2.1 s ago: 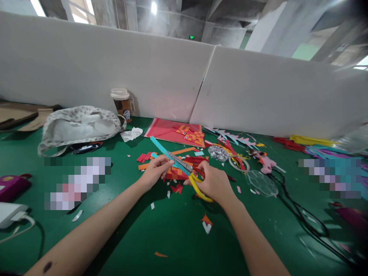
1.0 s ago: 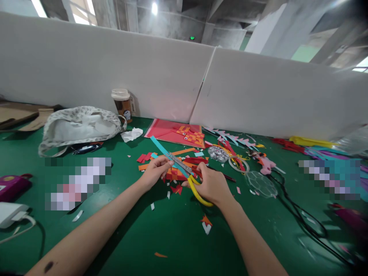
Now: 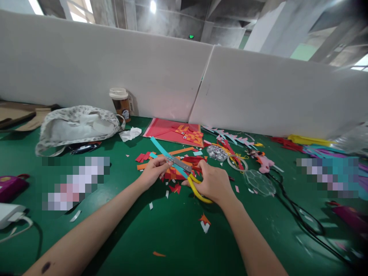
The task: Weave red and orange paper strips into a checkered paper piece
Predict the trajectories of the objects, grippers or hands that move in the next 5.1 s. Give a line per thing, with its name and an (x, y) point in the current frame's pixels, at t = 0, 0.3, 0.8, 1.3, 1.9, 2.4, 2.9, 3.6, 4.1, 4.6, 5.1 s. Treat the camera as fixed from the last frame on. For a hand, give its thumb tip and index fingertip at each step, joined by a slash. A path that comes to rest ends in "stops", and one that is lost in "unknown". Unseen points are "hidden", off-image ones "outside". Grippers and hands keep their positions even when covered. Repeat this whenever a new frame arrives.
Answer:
light blue paper strip: (168, 157) (169, 157) (169, 159) (173, 163) (177, 167) (179, 168) (268, 160) (249, 171) (256, 174) (263, 176) (286, 185)
yellow-handled scissors: (191, 177) (191, 176) (194, 169) (200, 173) stops
left hand: (174, 163)/(173, 166) (173, 163)/(172, 167) (170, 159)/(166, 165) (159, 152)/(155, 153) (172, 171)/(178, 159) (169, 166)/(172, 167) (171, 164)/(172, 149) (169, 165)/(173, 156) (169, 166)/(173, 158) (174, 172)/(175, 168) (173, 170)/(175, 161)
right hand: (188, 178)/(199, 171) (187, 178)/(199, 170) (198, 166)/(202, 161) (186, 167)/(188, 169) (181, 170)/(184, 170) (180, 170)/(180, 170) (278, 147)/(256, 137) (254, 167)/(254, 164) unknown

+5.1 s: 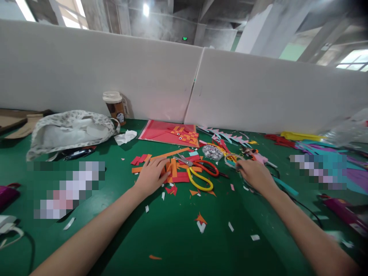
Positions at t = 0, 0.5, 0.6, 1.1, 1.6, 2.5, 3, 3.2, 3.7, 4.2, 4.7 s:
light blue paper strip: (277, 181) (269, 165) (219, 161) (317, 153) (278, 157) stops
yellow-handled scissors: (193, 173) (193, 173) (193, 173) (193, 173) (193, 173) (193, 173) (220, 179) (214, 174) stops
red-handled scissors: (204, 166) (204, 166) (204, 166) (204, 166) (204, 166) (204, 166) (221, 166) (224, 165) (224, 165) (224, 165) (221, 164)
red and orange woven paper piece: (174, 169) (174, 169) (174, 169) (174, 169) (170, 169) (171, 168) (170, 167) (172, 166) (170, 167) (165, 165) (164, 165)
left hand: (169, 172)/(170, 162) (167, 170)/(169, 164) (167, 170)/(169, 165) (165, 169)/(167, 167) (164, 168)/(160, 169) (170, 175)/(161, 166) (167, 174)/(159, 168) (169, 173)/(160, 167) (173, 172)/(159, 167) (169, 166)/(153, 165) (169, 167)/(156, 162)
right hand: (239, 168)/(236, 167) (235, 162)/(233, 164) (225, 165)/(221, 164) (317, 149)/(284, 152) (182, 173)/(181, 174) (173, 181)/(179, 174) (202, 171)/(194, 168) (189, 167)/(189, 163) (177, 172)/(177, 174) (191, 163)/(189, 162) (216, 155)/(212, 154)

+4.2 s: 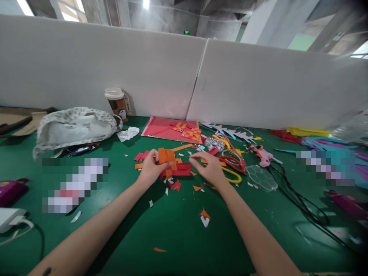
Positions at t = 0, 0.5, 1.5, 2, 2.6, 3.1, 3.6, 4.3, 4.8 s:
red and orange woven paper piece: (168, 161) (168, 161) (170, 162) (181, 156) (181, 161) (183, 163) (185, 166) (180, 158) (179, 157)
left hand: (172, 162)/(157, 160) (172, 162)/(159, 158) (175, 166)/(169, 150) (177, 167)/(170, 151) (178, 170)/(173, 154) (179, 172)/(172, 150) (182, 177)/(176, 172) (178, 167)/(173, 163) (178, 166)/(173, 160)
right hand: (194, 159)/(192, 158) (220, 151)/(215, 150) (177, 172)/(177, 165) (185, 163)/(187, 161) (182, 169)/(181, 160) (184, 166)/(186, 161) (183, 175)/(180, 168) (191, 169)/(191, 158) (192, 162)/(192, 155)

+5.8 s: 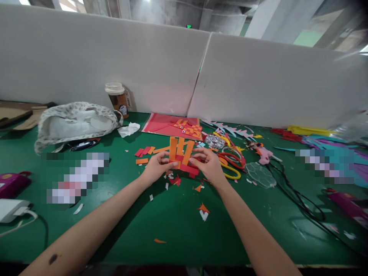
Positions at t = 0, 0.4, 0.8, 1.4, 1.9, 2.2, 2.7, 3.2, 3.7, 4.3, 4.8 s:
left hand: (179, 164)/(174, 158) (180, 166)/(175, 158) (180, 166)/(170, 157) (180, 166)/(173, 154) (179, 167)/(174, 147) stops
right hand: (190, 159)/(192, 152) (189, 160)/(191, 153) (191, 157)/(194, 152) (194, 155)/(197, 151) stops

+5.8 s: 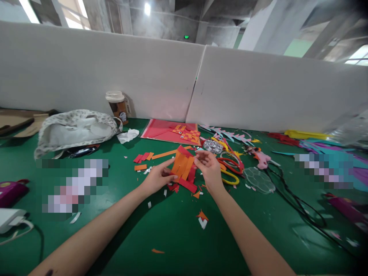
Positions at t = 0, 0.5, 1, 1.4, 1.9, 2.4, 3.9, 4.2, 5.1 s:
right hand: (195, 158)/(198, 154) (196, 158)/(199, 152) (196, 157)/(200, 153) (196, 158)/(200, 154) (196, 158)/(200, 154) (196, 159)/(199, 153) (191, 164)/(195, 157) (190, 165)/(194, 159) (188, 168)/(193, 163)

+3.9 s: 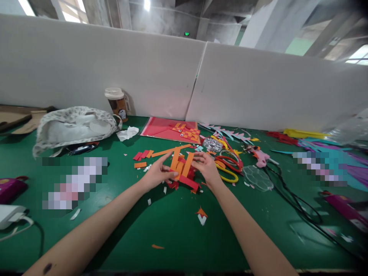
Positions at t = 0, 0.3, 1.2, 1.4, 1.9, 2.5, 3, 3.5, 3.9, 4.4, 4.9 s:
left hand: (179, 174)/(171, 153) (179, 175)/(171, 153) (179, 175)/(172, 154) (179, 175)/(174, 156) (180, 176)/(178, 160) (179, 174)/(177, 159) (180, 177)/(180, 164) (180, 179)/(173, 157) (179, 176)/(173, 156) (179, 173)/(172, 155) (178, 168)/(175, 159)
right hand: (191, 161)/(195, 155) (190, 162)/(194, 157) (187, 166)/(192, 161) (188, 167)/(191, 160) (188, 167)/(190, 158) (188, 165)/(190, 157) (185, 167)/(186, 161) (182, 172)/(181, 161) (184, 173)/(186, 154) (184, 170)/(187, 154) (185, 171)/(186, 157)

